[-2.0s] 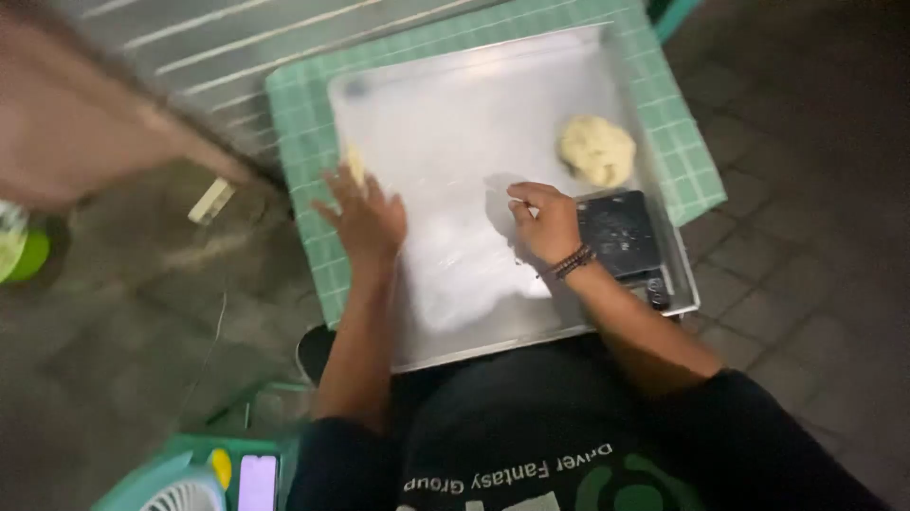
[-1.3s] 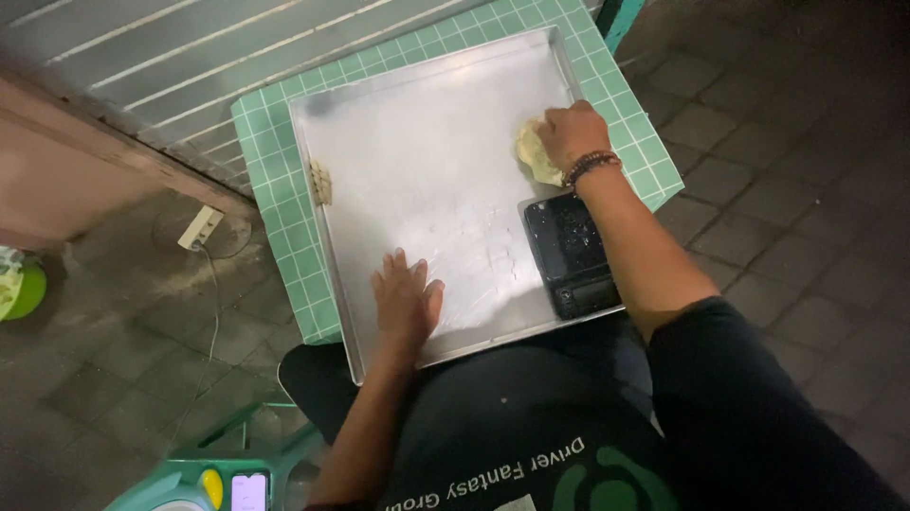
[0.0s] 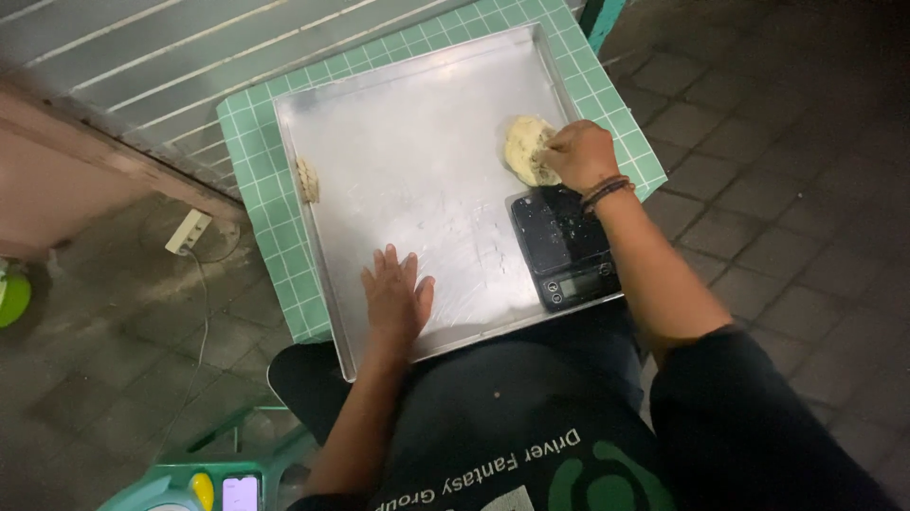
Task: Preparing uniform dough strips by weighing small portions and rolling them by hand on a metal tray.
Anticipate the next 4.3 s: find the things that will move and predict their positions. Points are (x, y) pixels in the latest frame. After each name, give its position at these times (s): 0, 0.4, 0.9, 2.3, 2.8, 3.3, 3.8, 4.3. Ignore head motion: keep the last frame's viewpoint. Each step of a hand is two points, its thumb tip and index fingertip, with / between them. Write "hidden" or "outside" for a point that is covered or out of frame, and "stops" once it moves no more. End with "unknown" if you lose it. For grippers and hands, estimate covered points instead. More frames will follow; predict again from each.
small pale dough piece: (542, 150) (549, 146) (582, 177) hidden hidden hidden hidden hidden
left hand: (429, 278)/(413, 257) (429, 278)/(413, 256) (429, 279)/(411, 256) (426, 247)/(431, 218) (522, 358)/(485, 250) (465, 306)/(443, 226) (420, 265)/(411, 241) (382, 258)/(381, 235)
right hand: (544, 151)/(548, 144) (550, 147)/(546, 144) (564, 184)/(567, 175) (448, 258)/(433, 259) (512, 252)/(454, 197) (445, 215)/(400, 230) (450, 240)/(409, 244) (436, 245)/(414, 249)

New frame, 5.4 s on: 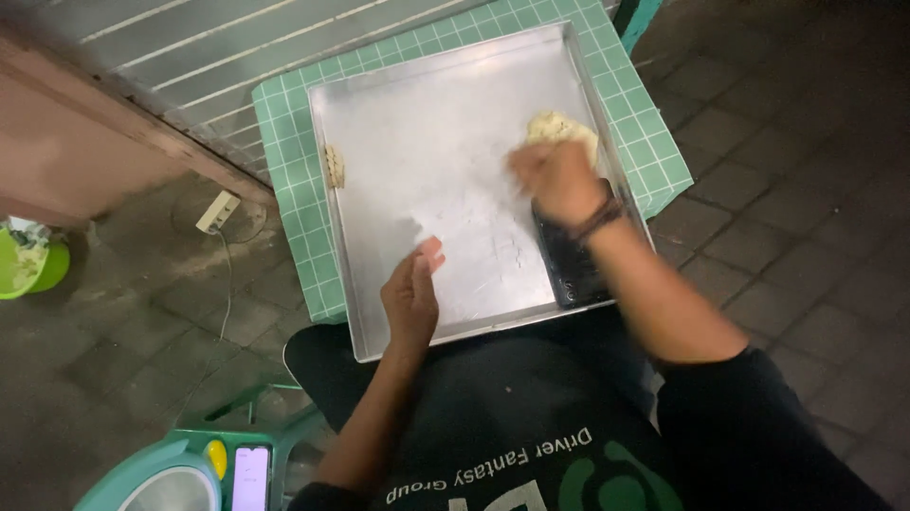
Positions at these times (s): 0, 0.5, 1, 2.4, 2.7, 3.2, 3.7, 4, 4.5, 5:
left hand: (419, 260)/(431, 245) (434, 279)/(442, 239) (482, 309)/(469, 248) (492, 314)/(475, 225) (508, 306)/(473, 228) (503, 295)/(467, 221) (529, 327)/(499, 236) (520, 320)/(495, 234) (524, 328)/(501, 231) (517, 308)/(484, 222)
right hand: (516, 168)/(511, 161) (427, 300)/(430, 292) (436, 264)/(447, 222) (514, 211)/(448, 186) (516, 332)/(492, 227) (516, 258)/(464, 184) (526, 212)/(458, 171) (517, 222)/(452, 187) (511, 212)/(424, 204) (542, 196)/(462, 175)

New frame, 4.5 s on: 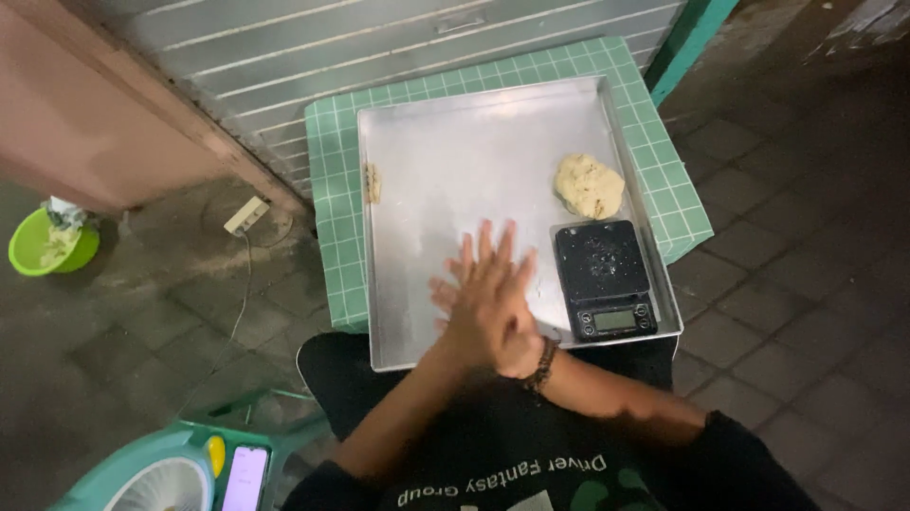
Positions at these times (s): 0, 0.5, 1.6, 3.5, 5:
left hand: (549, 347)/(537, 253) (542, 328)/(521, 243) (554, 352)/(545, 261) (557, 360)/(552, 268) (540, 332)/(527, 242)
right hand: (547, 236)/(466, 220) (576, 226)/(501, 199) (596, 241)/(539, 227) unknown

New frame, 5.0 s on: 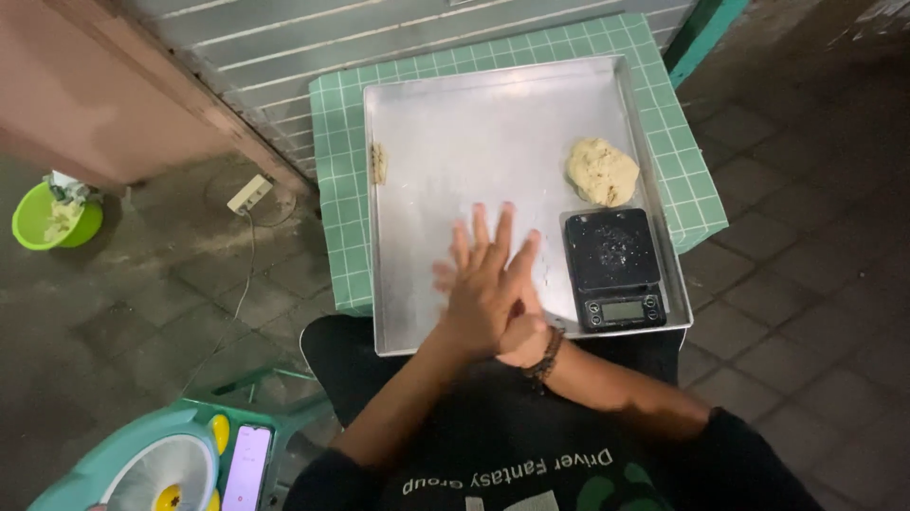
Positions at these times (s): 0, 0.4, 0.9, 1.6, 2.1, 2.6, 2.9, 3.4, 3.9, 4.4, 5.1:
left hand: (552, 327)/(539, 233) (548, 329)/(533, 238) (561, 354)/(556, 257) (558, 334)/(545, 244) (548, 316)/(535, 234) (556, 322)/(536, 239) (542, 307)/(522, 231) (561, 342)/(550, 251) (551, 315)/(529, 235) (560, 343)/(546, 249) (562, 341)/(548, 249)

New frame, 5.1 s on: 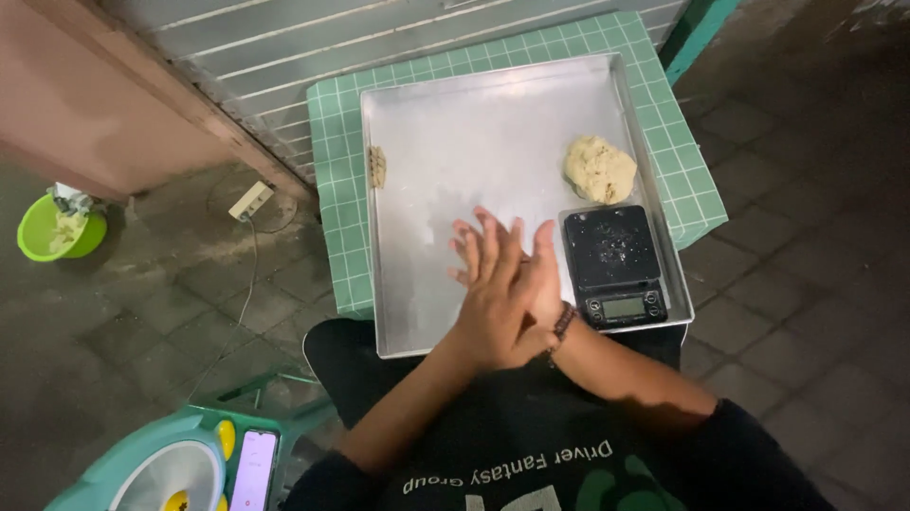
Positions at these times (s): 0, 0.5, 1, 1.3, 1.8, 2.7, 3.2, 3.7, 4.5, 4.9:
left hand: (562, 337)/(546, 246) (556, 330)/(542, 243) (548, 315)/(526, 235) (542, 306)/(519, 228) (550, 330)/(534, 244) (535, 308)/(513, 227) (555, 325)/(536, 243) (547, 310)/(529, 232) (545, 315)/(518, 235) (546, 311)/(522, 236)
right hand: (591, 247)/(545, 232) (589, 248)/(545, 233) (592, 252)/(550, 236) (593, 257)/(552, 241) (591, 259)/(554, 243) (517, 232)/(471, 211) (553, 219)/(476, 206) (542, 226)/(464, 218) (548, 251)/(491, 219) (539, 233)/(479, 223)

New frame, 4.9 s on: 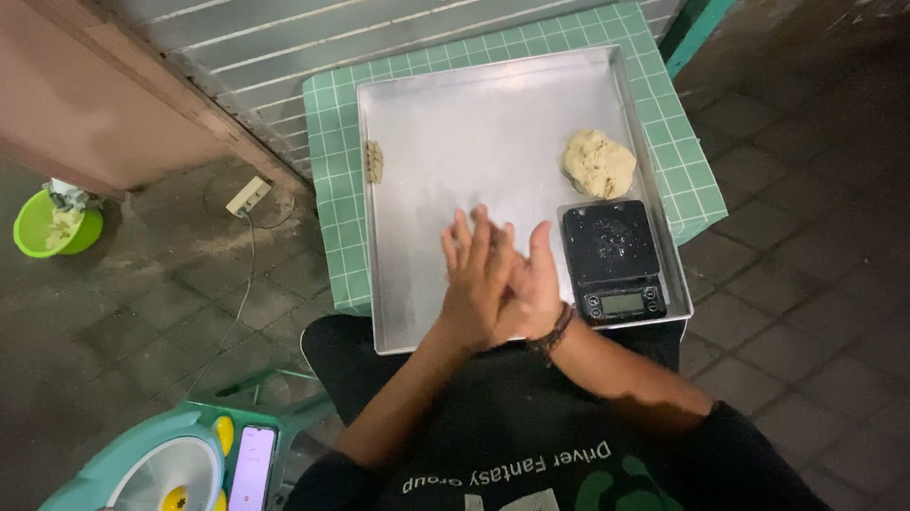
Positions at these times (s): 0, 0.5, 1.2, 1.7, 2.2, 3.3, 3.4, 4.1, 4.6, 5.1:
left hand: (541, 307)/(518, 230) (554, 336)/(543, 241) (554, 327)/(535, 239) (539, 317)/(524, 230) (540, 307)/(515, 229) (537, 316)/(520, 236) (552, 335)/(539, 244) (544, 323)/(526, 236) (550, 322)/(532, 236) (534, 304)/(511, 227)
right hand: (535, 227)/(475, 217) (542, 229)/(476, 224) (550, 215)/(475, 200) (549, 218)/(473, 204) (560, 210)/(483, 198) (545, 235)/(481, 205) (549, 214)/(471, 203) (545, 222)/(474, 209) (524, 227)/(462, 213) (542, 225)/(473, 214)

